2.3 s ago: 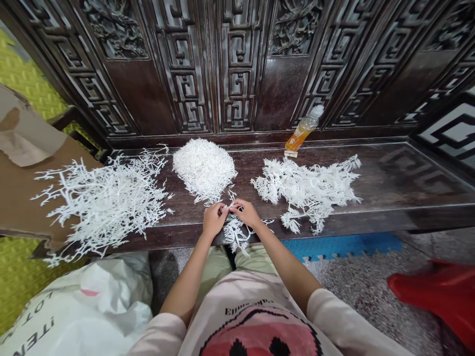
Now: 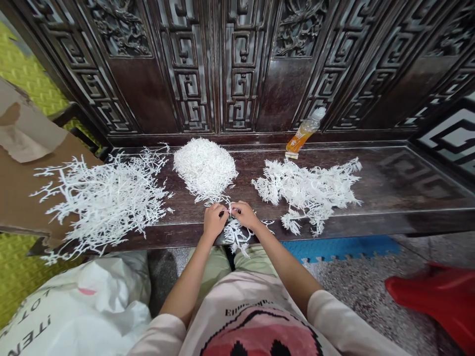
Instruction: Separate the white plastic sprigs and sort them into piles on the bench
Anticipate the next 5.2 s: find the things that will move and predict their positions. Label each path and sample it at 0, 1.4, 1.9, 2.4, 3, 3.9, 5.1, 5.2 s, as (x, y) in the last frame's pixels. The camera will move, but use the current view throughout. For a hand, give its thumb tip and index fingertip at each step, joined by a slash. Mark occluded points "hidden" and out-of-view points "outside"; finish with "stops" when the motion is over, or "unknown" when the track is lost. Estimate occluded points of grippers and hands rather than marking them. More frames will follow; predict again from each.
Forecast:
bare white plastic stem: hidden hidden (247, 204) (248, 201) (250, 202) (257, 206) stops
left hand: (226, 210)/(227, 213) (228, 209)/(227, 213) (226, 211)/(227, 216) (205, 206)/(208, 202) (232, 221)/(231, 216) (227, 217)/(230, 214) (229, 222)/(229, 217) (228, 221)/(230, 215)
right hand: (231, 211)/(230, 213) (233, 206)/(232, 210) (240, 200)/(238, 204) (244, 197)/(241, 200) (249, 188)/(247, 186) (287, 207)/(287, 198) (242, 223)/(237, 217) (241, 223)/(237, 217)

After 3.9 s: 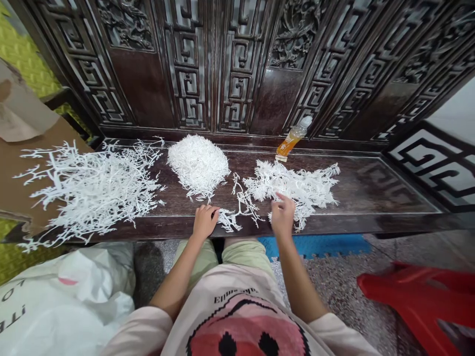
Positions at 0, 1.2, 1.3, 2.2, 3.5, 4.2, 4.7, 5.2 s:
left hand: (218, 211)/(220, 209) (219, 215)/(219, 211) (218, 215)/(220, 210) (226, 220)/(228, 213) stops
right hand: (273, 202)/(273, 194) (231, 218)/(227, 212) (230, 217)/(227, 212) (227, 214)/(225, 218) stops

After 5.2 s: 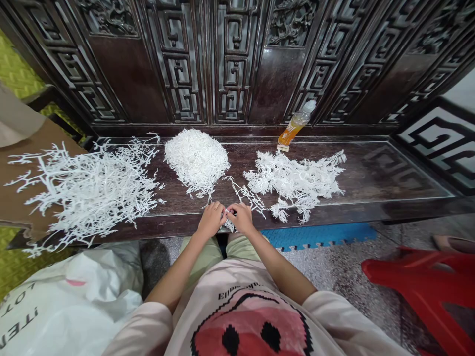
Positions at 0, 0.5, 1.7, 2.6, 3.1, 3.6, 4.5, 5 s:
white leafy plastic sprig: (228, 221) (227, 220) (220, 216) (224, 208) (220, 212) (220, 214) (217, 215) (222, 212)
left hand: (224, 214)/(224, 213) (223, 210)/(223, 211) (213, 203)/(215, 207) (203, 203)/(206, 206) (217, 208)/(217, 201) (219, 209)/(221, 204) (209, 203)/(212, 209) (189, 195)/(194, 201)
right hand: (228, 212)/(227, 212) (227, 210)/(226, 210) (220, 209)/(220, 214) (227, 201)/(225, 205) (224, 209)/(220, 211) (222, 209)/(220, 213) (220, 209)/(221, 214) (224, 206)/(226, 213)

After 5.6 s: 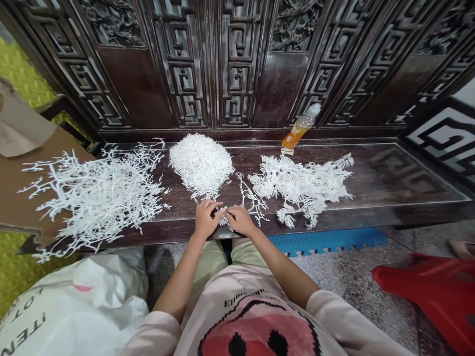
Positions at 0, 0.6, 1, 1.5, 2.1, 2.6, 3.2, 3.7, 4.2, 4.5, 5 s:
left hand: (221, 209)/(221, 204) (217, 207)/(220, 208) (199, 200)/(204, 201) (206, 201)/(207, 192) (220, 209)/(221, 206) (216, 204)/(215, 213) (219, 206)/(219, 215) (217, 205)/(216, 214) (219, 210)/(222, 206) (217, 213)/(222, 207) (219, 209)/(219, 210)

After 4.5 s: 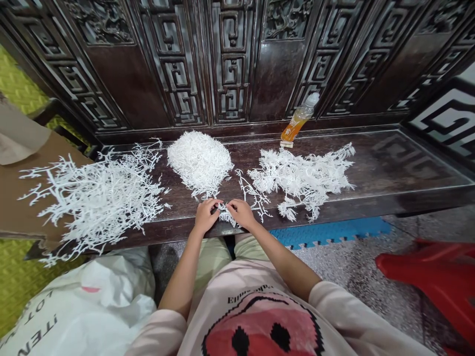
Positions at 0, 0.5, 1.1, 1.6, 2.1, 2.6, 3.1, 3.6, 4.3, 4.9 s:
left hand: (218, 210)/(223, 204) (220, 206)/(220, 207) (215, 202)/(216, 203) (222, 207)/(220, 210) (220, 209)/(220, 210) (222, 207)/(220, 211) (219, 209)/(218, 213) (222, 207)/(221, 210) stops

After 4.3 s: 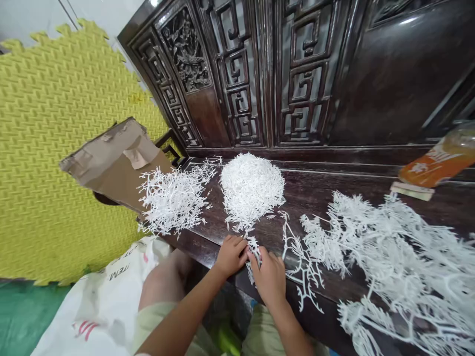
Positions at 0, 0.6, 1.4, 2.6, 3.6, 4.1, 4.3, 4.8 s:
white leafy plastic sprig: (252, 252) (250, 251) (247, 256) (244, 251) (241, 262) (243, 265) (244, 266) (247, 269)
left hand: (247, 247)/(247, 249) (243, 244)/(244, 248) (236, 241)/(238, 244) (232, 238)/(235, 238) (240, 246)/(243, 248) unknown
right hand: (252, 253)/(256, 256) (252, 250)/(254, 250) outside outside (237, 292)/(234, 283) unknown

